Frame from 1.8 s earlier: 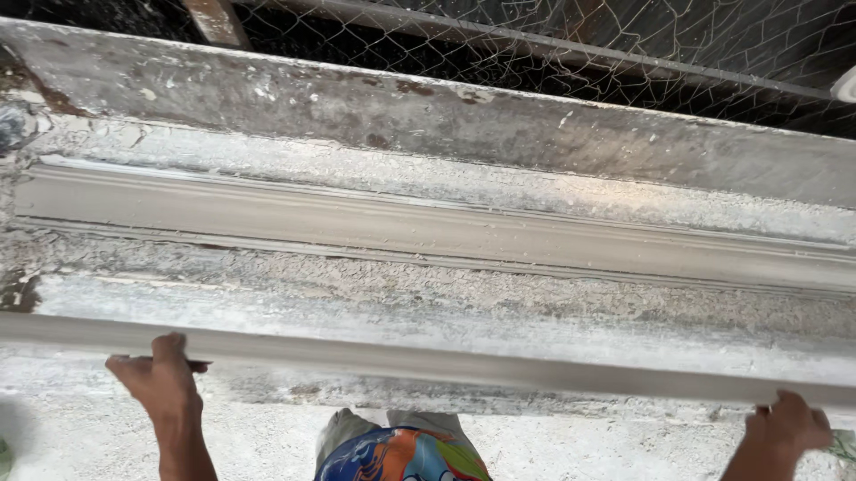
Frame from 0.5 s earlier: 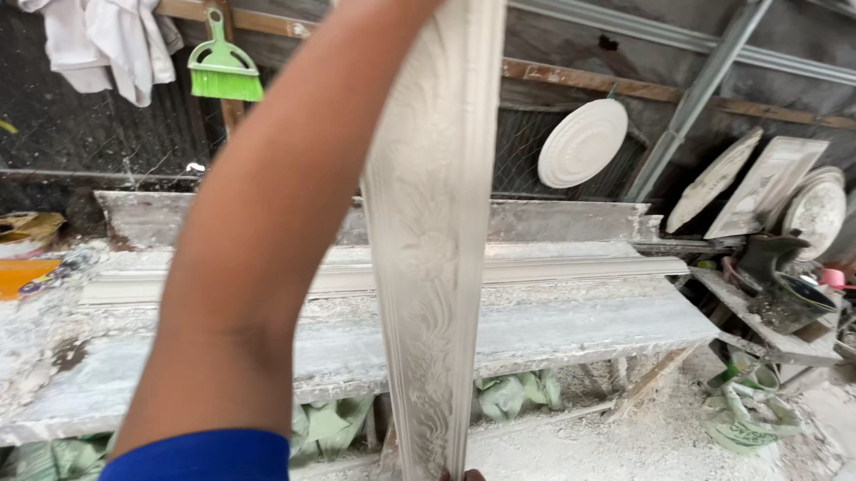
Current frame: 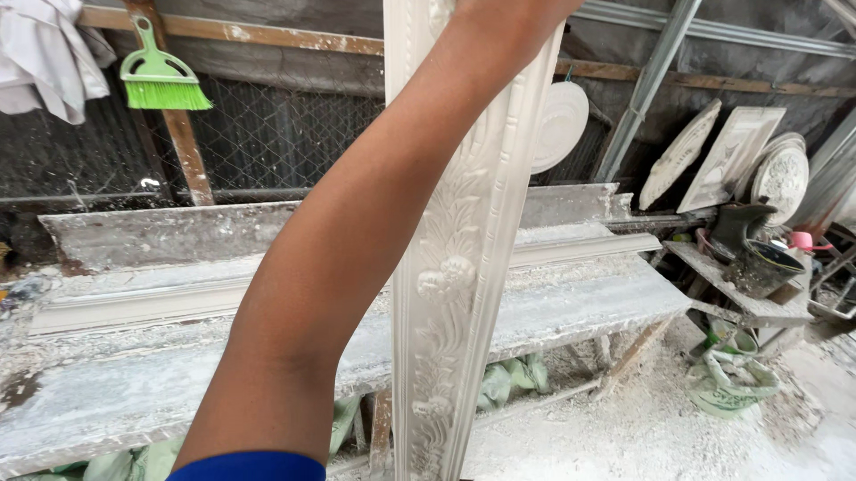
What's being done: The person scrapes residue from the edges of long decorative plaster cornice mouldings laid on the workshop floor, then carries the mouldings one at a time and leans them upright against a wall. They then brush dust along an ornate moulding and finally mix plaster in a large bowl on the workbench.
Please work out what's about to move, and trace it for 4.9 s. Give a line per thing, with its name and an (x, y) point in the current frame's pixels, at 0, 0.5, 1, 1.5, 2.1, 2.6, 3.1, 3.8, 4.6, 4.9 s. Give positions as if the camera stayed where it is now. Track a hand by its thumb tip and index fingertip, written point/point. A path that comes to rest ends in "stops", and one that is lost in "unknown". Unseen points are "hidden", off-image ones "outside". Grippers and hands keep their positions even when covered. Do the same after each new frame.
floral plaster cornice: (452, 240) (449, 238) (436, 276) (531, 286) outside hidden hidden hidden hidden hidden
right hand: (421, 441)/(432, 428) (440, 437)/(447, 434) (435, 441)/(439, 416) (518, 321)/(541, 302) outside unknown

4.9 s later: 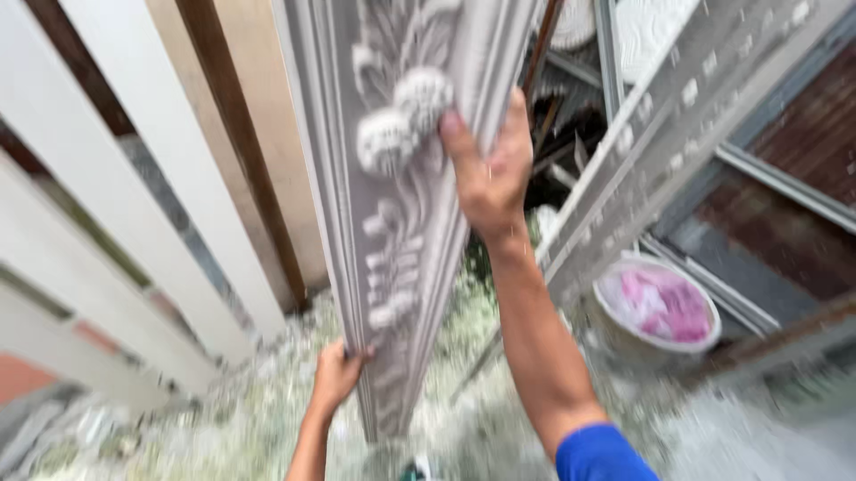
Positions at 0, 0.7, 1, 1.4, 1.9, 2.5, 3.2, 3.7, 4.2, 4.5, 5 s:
floral plaster cornice: (404, 147) (495, 115) (573, 95) (711, 51) outside outside outside outside hidden hidden hidden
left hand: (373, 349)/(369, 345) (425, 246)/(424, 247) (476, 230)/(478, 230) (572, 223)/(574, 224) (706, 127)/(712, 145) (788, 45)/(793, 74) (789, 97)/(795, 129) (777, 107)/(793, 134) (721, 116)/(733, 105) (477, 239)/(481, 245) (299, 473)/outside
right hand: (452, 122)/(464, 95) (496, 72)/(514, 63) (555, 53)/(580, 40) outside outside outside outside (787, 63)/outside (485, 323)/(500, 333) (417, 355)/(426, 367) (277, 453)/(312, 459)

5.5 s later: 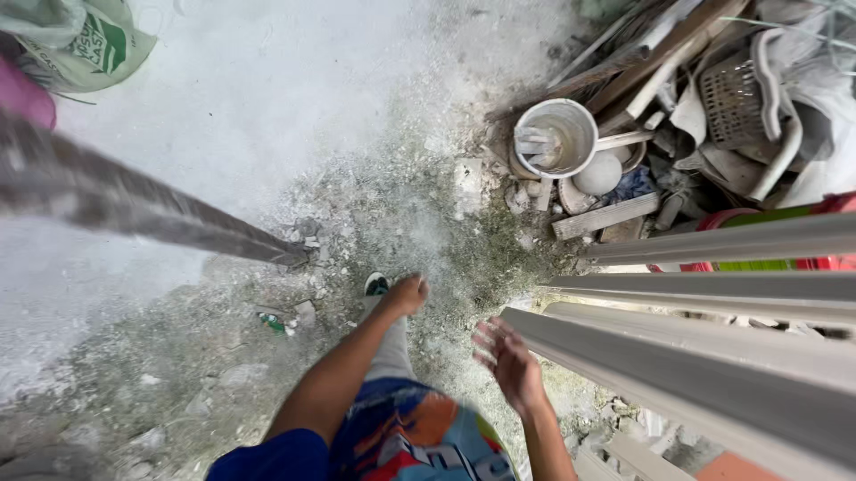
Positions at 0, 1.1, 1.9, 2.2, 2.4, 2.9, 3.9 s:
left hand: (433, 286)/(429, 286) outside outside outside outside outside outside
right hand: (505, 337)/(490, 318) outside outside outside outside outside outside

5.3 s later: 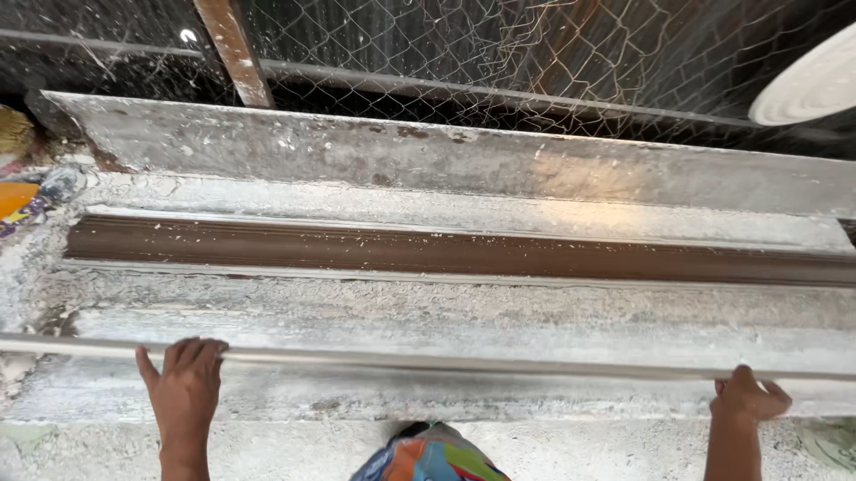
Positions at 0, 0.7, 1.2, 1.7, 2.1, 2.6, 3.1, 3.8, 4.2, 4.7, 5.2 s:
plain grooved plaster cornice: (448, 363) (245, 317) (577, 206) (771, 140) (817, 294) outside hidden hidden hidden hidden hidden
left hand: (217, 358)/(219, 347) outside unknown

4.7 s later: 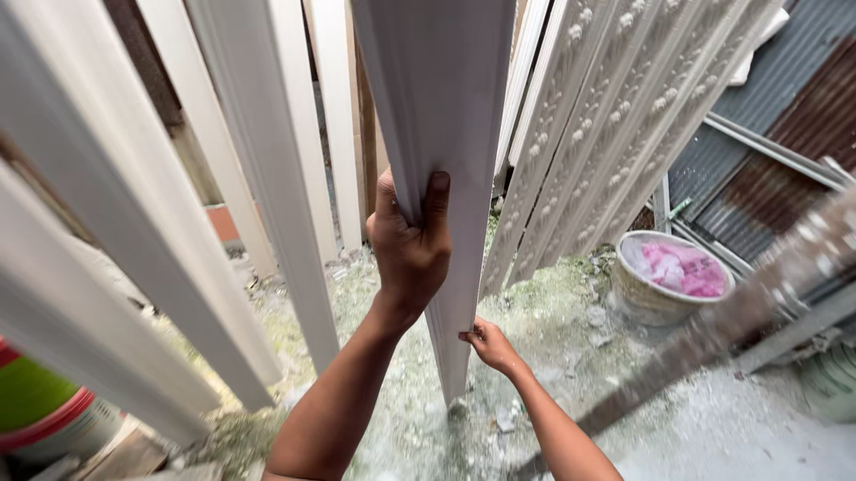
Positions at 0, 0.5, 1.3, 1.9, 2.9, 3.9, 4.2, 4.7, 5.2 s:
plain grooved plaster cornice: (448, 154) (471, 45) (490, 1) outside outside (481, 29) (475, 58) hidden hidden
left hand: (440, 178)/(427, 168) (459, 27)/(455, 24) outside outside outside (476, 32)/(473, 40) (474, 68)/(465, 62) (459, 315)/(467, 320) (465, 429)/(469, 443)
right hand: (459, 331)/(450, 321) (457, 219)/(454, 214) (465, 151)/(467, 149) (482, 98)/(486, 101) (479, 95)/(480, 100) (466, 168)/(470, 170) (460, 232)/(463, 236) (452, 318)/(459, 330) (471, 434)/(475, 441)

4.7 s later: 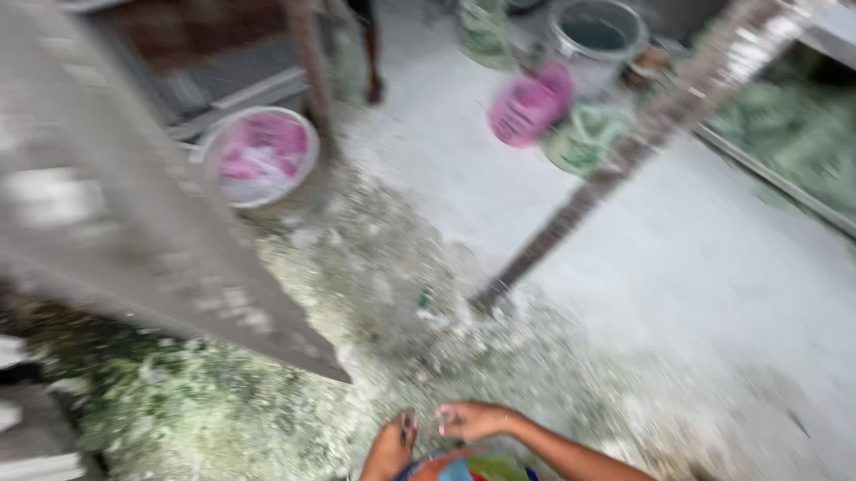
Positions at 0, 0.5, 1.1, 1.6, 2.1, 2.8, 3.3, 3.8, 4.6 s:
left hand: (417, 424)/(413, 410) (573, 376)/(573, 369) (753, 284)/(725, 295) (787, 211)/(774, 227) outside/(852, 128) outside outside outside outside
right hand: (439, 432)/(434, 418) (571, 369)/(564, 364) (756, 345)/(743, 343) outside outside outside outside outside outside

